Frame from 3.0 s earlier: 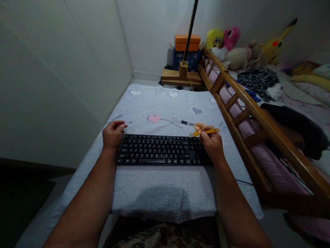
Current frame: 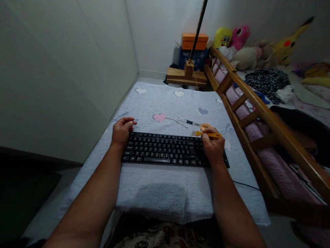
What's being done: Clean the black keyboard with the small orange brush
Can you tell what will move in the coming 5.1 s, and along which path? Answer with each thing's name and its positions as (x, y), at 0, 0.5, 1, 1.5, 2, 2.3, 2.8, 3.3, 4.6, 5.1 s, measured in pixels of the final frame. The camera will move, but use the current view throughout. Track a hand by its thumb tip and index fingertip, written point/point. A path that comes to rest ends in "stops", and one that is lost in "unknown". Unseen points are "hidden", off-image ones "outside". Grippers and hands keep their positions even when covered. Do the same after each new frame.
small orange brush: (207, 134) (208, 135) (206, 136) (204, 136) (203, 137) (203, 137) (204, 135) (203, 137) (199, 135) (195, 138)
right hand: (203, 135)/(202, 136) (205, 135)/(203, 136) (204, 135)/(201, 137) (202, 133)/(200, 135) (202, 136)/(201, 139) (201, 135)/(200, 137) (202, 133)/(200, 134) (202, 135)/(200, 137) (198, 134)/(196, 136) (194, 136)/(192, 139)

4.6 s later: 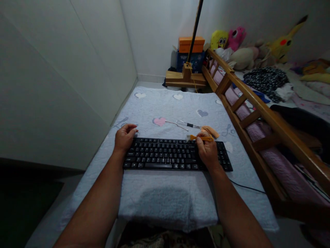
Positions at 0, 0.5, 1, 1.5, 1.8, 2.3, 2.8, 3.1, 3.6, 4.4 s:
small orange brush: (200, 138) (196, 141) (196, 140) (195, 141) (195, 140) (191, 143) (191, 143) (190, 142) (193, 136) (191, 132)
right hand: (198, 137)/(196, 139) (195, 140)/(193, 143) (194, 139)/(192, 141) (192, 140)/(190, 142) (192, 139)/(190, 140) (188, 143)/(187, 145) (188, 142)/(186, 144) (186, 142)/(184, 143) (191, 135)/(189, 135) (186, 129)/(188, 134)

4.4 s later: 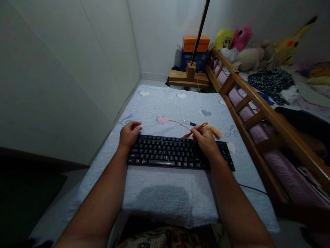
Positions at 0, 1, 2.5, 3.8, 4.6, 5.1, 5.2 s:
small orange brush: (194, 131) (199, 132) (211, 137) (209, 138) (195, 137) (204, 137) (201, 138)
right hand: (190, 128)/(191, 133) (196, 130)/(195, 133) (209, 135)/(207, 136) (206, 135)/(205, 139) (193, 135)/(193, 137) (202, 134)/(202, 138) (199, 135)/(199, 138)

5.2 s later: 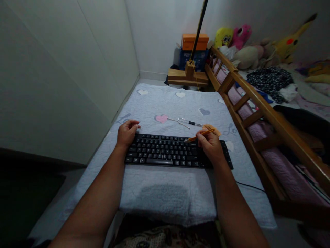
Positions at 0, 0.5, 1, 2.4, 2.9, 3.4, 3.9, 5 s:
small orange brush: (199, 136) (211, 136) (210, 140) (211, 150) (210, 153) (214, 146) (212, 153) (204, 146)
right hand: (198, 134)/(197, 137) (208, 133)/(206, 132) (207, 136)/(206, 141) (208, 146)/(209, 152) (207, 150)/(209, 154) (212, 142)/(210, 145) (208, 150)/(211, 154) (201, 143)/(198, 147)

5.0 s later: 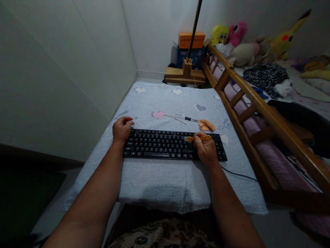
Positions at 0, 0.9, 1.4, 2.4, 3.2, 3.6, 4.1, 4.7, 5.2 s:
small orange brush: (198, 138) (199, 142) (200, 143) (197, 139) (193, 140) (194, 143) (196, 142) (198, 142) (190, 145)
right hand: (195, 136)/(193, 140) (196, 139)/(196, 145) (198, 138)/(197, 145) (194, 137)/(192, 141) (191, 138)/(189, 141) (192, 140)/(191, 145) (193, 139)/(193, 145) (196, 138)/(195, 144) (187, 146)/(186, 147)

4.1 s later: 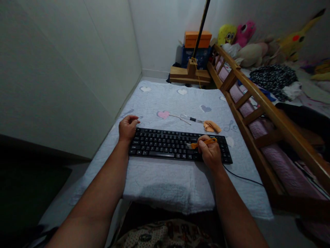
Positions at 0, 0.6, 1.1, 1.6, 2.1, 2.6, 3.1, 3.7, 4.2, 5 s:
small orange brush: (201, 143) (204, 144) (195, 146) (201, 147) (207, 146) (205, 149) (206, 151) (195, 151) (194, 151) (212, 154)
right hand: (199, 140)/(198, 146) (201, 140)/(200, 146) (192, 147)/(191, 148) (199, 147)/(198, 149) (204, 146)/(203, 149) (201, 149)/(201, 151) (202, 152)/(202, 154) (191, 152)/(190, 154) (189, 151)/(189, 154) (207, 154)/(207, 157)

